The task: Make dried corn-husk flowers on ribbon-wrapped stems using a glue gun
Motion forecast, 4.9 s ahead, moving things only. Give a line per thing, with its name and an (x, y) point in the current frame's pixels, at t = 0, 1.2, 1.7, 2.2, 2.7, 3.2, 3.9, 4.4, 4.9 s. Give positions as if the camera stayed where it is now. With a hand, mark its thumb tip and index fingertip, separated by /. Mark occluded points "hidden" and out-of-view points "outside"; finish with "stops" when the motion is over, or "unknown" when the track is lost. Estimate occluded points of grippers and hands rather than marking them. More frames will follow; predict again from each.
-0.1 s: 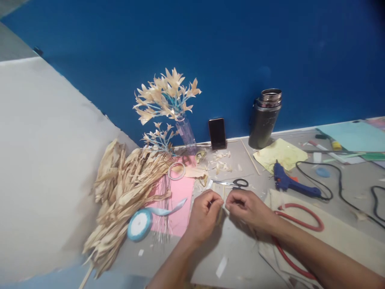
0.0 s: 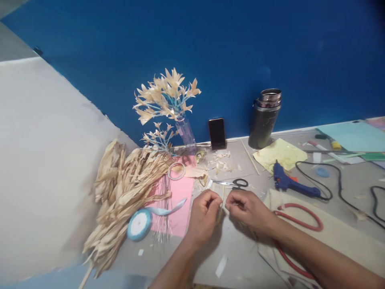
left hand: (219, 199)/(219, 208) (218, 201)/(222, 200) (230, 206)/(224, 200) (231, 211)/(225, 205) (229, 208)/(224, 208) (229, 205)/(225, 207) (229, 211)/(225, 211) (230, 214)/(225, 215) (226, 208)/(223, 211)
right hand: (230, 206)/(231, 212) (228, 198)/(233, 207) (227, 202)/(232, 212) (226, 208)/(231, 221) (227, 209)/(231, 221) (226, 206)/(228, 214) (226, 211)/(230, 221) (225, 215)/(231, 227) (225, 210)/(226, 222)

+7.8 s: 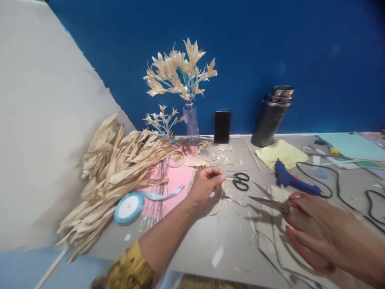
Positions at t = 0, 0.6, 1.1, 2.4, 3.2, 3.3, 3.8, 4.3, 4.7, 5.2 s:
small corn-husk strip: (225, 177) (231, 188) (231, 180) (236, 187) (235, 187) (236, 186) (235, 187) (230, 179) (234, 182) (236, 189)
large red-handled scissors: (292, 214) (269, 206) (282, 210) (284, 215) stops
left hand: (227, 178)/(224, 179) (234, 184)/(232, 186) (232, 181)/(226, 179) (235, 192)/(234, 194) (242, 190)/(238, 193) (244, 190)/(239, 193) (237, 191)/(239, 196) (232, 181)/(230, 185) (235, 184)/(230, 184) (239, 184)/(237, 193)
right hand: (293, 224)/(291, 209) (267, 208)/(271, 207) (288, 218)/(284, 212) (239, 182)/(237, 190) (235, 185)/(236, 189) (236, 185)/(239, 190) (236, 184)/(242, 191) (244, 171)/(243, 177) (236, 178)/(237, 183) (236, 179)/(236, 186)

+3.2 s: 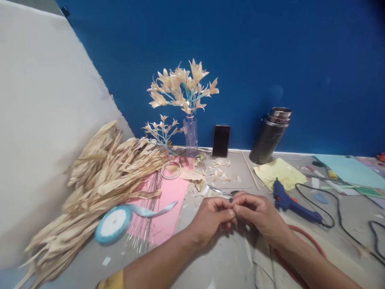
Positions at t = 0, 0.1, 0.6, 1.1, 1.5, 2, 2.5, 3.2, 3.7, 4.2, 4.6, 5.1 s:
small corn-husk strip: (232, 209) (233, 208) (233, 208) (228, 199) (231, 202) (233, 211) (234, 211) (228, 203) (230, 204) (229, 209) (231, 213) (233, 217)
left hand: (240, 214)/(235, 216) (241, 214)/(236, 217) (234, 213)/(236, 219) (230, 202)/(227, 205) (232, 206)/(226, 204) (236, 207)/(234, 216) (240, 215)/(236, 218) (227, 197)/(229, 200) (232, 200)/(236, 198) (233, 203)/(226, 210) (236, 208)/(224, 213) (238, 214)/(225, 215)
right hand: (233, 207)/(234, 212) (233, 208)/(236, 213) (233, 206)/(239, 214) (242, 192)/(241, 197) (233, 199)/(234, 203) (233, 201)/(234, 208) (234, 204)/(234, 211) (234, 204)/(236, 212) (231, 204)/(236, 214) (227, 209)/(231, 222) (227, 213)/(229, 224) (229, 222)/(231, 228)

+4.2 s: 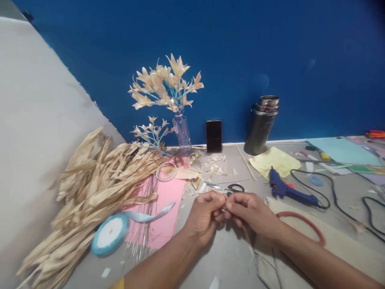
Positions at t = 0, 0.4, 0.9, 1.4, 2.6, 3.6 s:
small corn-husk strip: (225, 203) (227, 207) (229, 211) (230, 212) (228, 199) (230, 202)
left hand: (228, 197)/(223, 205) (231, 202)/(221, 208) (233, 207)/(221, 210) (229, 207)/(230, 214) (230, 201)/(228, 208) (232, 205)/(229, 205)
right hand: (223, 203)/(228, 216) (223, 208)/(227, 218) (225, 217)/(228, 222) (235, 208)/(239, 218) (227, 201)/(229, 203) (228, 203)/(236, 211)

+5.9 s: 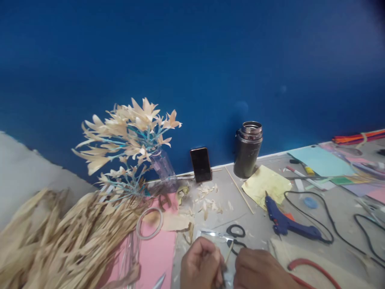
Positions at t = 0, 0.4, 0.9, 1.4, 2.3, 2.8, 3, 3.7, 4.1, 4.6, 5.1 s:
small corn-husk strip: (221, 257) (215, 239) (205, 272) (222, 241) (230, 251) (231, 236) (231, 239) (239, 249) (240, 244) (247, 216) (255, 191)
blue hot glue gun: (285, 223) (285, 223) (285, 223) (285, 223) (285, 223) (285, 223) (285, 223) (285, 223) (285, 223) (285, 223) (282, 216)
left hand: (222, 246)/(216, 259) (212, 229)/(211, 240) (206, 277)/(201, 282) (221, 238)/(219, 241) (224, 241)/(221, 246) (232, 244)/(229, 247) (233, 247)/(232, 249) (239, 254)/(241, 262) (241, 252)/(239, 255) (246, 211)/(243, 216) (258, 190)/(253, 192)
right hand: (230, 282)/outside (246, 230)/(249, 241) (230, 202)/(230, 206) (234, 245)/(224, 227) (231, 256)/(236, 259) (233, 242)/(235, 246) (232, 245)/(235, 252) (237, 243)/(239, 249) (238, 234)/(243, 243) (307, 227)/(290, 214) (302, 227)/(290, 219)

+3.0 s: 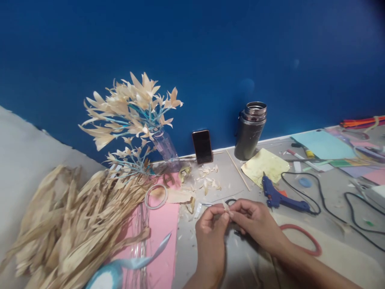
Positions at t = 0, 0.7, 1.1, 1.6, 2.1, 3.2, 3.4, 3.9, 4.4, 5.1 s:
small corn-husk strip: (226, 208) (233, 215) (234, 211) (243, 190) (252, 171) (258, 171) (258, 171) (250, 170) stops
blue hot glue gun: (279, 198) (279, 198) (279, 198) (279, 198) (280, 192) (288, 181) (290, 178) (292, 177) (279, 171) (276, 171)
left hand: (228, 213)/(227, 216) (233, 219)/(234, 225) (234, 217)/(232, 220) (242, 186)/(239, 190) (255, 170)/(250, 172) (256, 171)/(256, 172) (256, 171)/(256, 172) (248, 171)/(251, 173) stops
right hand: (227, 212)/(230, 218) (232, 210)/(233, 215) (233, 203)/(237, 211) (296, 201)/(282, 191) (291, 201)/(282, 194) unknown

